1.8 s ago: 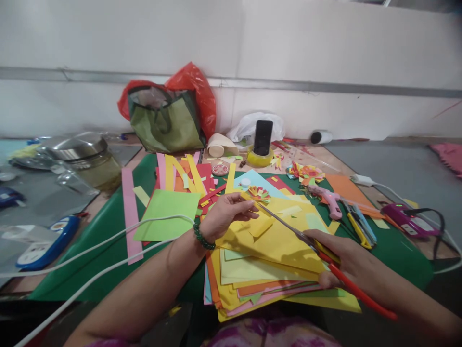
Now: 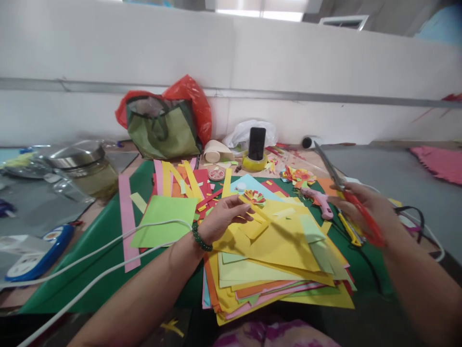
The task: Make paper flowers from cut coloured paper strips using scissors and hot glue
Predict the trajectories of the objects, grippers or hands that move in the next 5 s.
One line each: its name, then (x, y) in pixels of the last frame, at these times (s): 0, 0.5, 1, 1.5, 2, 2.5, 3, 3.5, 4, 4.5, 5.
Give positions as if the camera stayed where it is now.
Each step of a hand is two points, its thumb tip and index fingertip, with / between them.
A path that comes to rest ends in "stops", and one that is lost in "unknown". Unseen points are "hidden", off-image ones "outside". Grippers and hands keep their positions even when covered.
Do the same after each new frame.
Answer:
large scissors with red and yellow handles: hidden (279, 202) (271, 204) (274, 202) (270, 204) (273, 201) (268, 208) (282, 203) (273, 199) (276, 202) (273, 206)
narrow folded yellow paper strip: (254, 209) (254, 206) (250, 204) (252, 203) (253, 204) (254, 204) (251, 208) (244, 208) (260, 212) (259, 217) (260, 221)
left hand: (256, 204)/(248, 210) (262, 212)/(257, 212) (261, 210)/(258, 208) (259, 207)/(257, 212) (259, 205)/(255, 214) (257, 204)/(258, 211) (255, 202)/(247, 214) (253, 202)/(248, 210) (268, 214)/(257, 225) (267, 216)/(256, 223) (264, 219)/(256, 226)

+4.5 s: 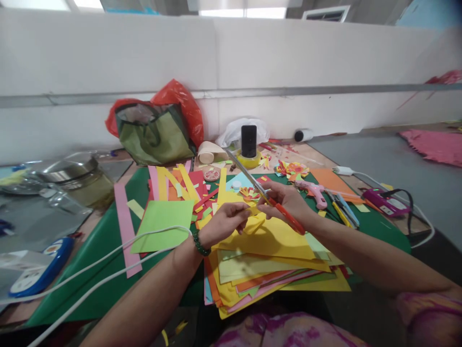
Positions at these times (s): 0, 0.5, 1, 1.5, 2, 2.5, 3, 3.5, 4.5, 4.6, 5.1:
large scissors with red and yellow handles: (267, 197) (265, 202) (264, 203) (268, 196) (266, 206) (270, 200) (280, 201) (300, 232) (298, 233) stops
narrow folded yellow paper strip: (252, 213) (253, 217) (252, 217) (256, 211) (255, 222) (247, 205) (236, 199) stops
left hand: (259, 211)/(251, 219) (257, 215)/(251, 222) (260, 215)/(251, 217) (256, 218)/(257, 207) (257, 219)/(259, 228) (254, 208)/(251, 202) (248, 200)/(245, 206) (247, 199)/(248, 206) stops
right hand: (256, 210)/(256, 194) (258, 212)/(257, 199) (258, 214)/(255, 201) (257, 211)/(254, 198) (258, 220)/(258, 204) (258, 214)/(261, 199) (280, 221)/(266, 205) (295, 252)/(279, 227) (298, 254)/(279, 230) (298, 254)/(279, 231) (293, 250)/(281, 237)

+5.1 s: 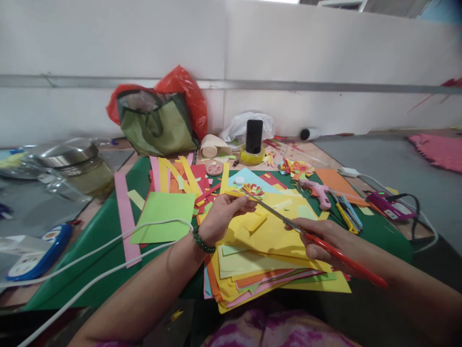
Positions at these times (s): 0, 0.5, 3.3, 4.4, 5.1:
large scissors with red and yellow handles: (302, 232) (302, 232) (451, 212) (451, 212) (441, 210)
narrow folded yellow paper strip: (239, 195) (239, 195) (254, 204) (256, 207) (260, 213)
left hand: (254, 195)/(253, 202) (253, 195)/(253, 202) (259, 201)/(257, 216) (265, 209)/(256, 221) (262, 226)/(260, 231)
right hand: (299, 250)/(283, 235) (303, 254)/(284, 234) outside (258, 202)/(257, 196) (456, 185)/(458, 178)

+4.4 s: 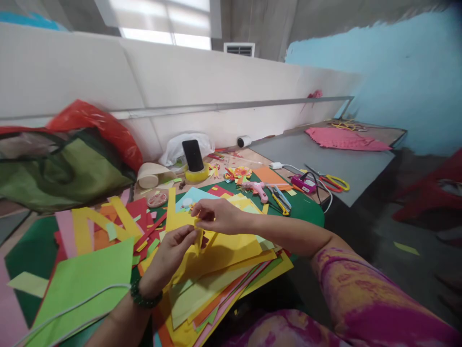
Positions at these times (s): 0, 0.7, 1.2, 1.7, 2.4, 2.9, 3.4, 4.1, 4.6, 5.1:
large scissors with red and yellow handles: (326, 180) (329, 179) (294, 174) (263, 170) (260, 173) stops
narrow folded yellow paper strip: (198, 231) (207, 234) (220, 249) (194, 237) (199, 235) (196, 229) (190, 229) (189, 230) (187, 238) (195, 232)
left hand: (204, 230)/(202, 245) (210, 247)/(211, 252) (214, 255)/(221, 261) (194, 227)/(194, 237) (204, 237)/(201, 243) (196, 231)/(200, 238) (183, 224)/(182, 233) (193, 229)/(191, 236) (185, 222)/(196, 235) (198, 230)/(196, 239)
right hand: (199, 225)/(196, 219) (328, 161)/(327, 156) unknown

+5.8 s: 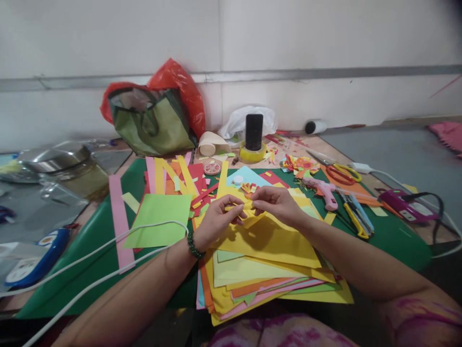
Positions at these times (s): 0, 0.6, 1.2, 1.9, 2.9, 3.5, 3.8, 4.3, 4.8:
left hand: (249, 205)/(243, 207) (249, 206)/(243, 214) (248, 206)/(242, 206) (246, 201)/(242, 208) (247, 209)/(249, 216) (248, 206)/(246, 211) (235, 193)/(243, 198) (244, 199)/(245, 210) (241, 199)/(245, 206)
right hand: (250, 203)/(252, 201) (248, 206)/(249, 202) (250, 207)/(251, 201) (253, 203)/(255, 198) (249, 206)/(251, 204) (250, 206)/(253, 200) (265, 187)/(268, 184) (253, 217)/(246, 222) (245, 217)/(244, 218)

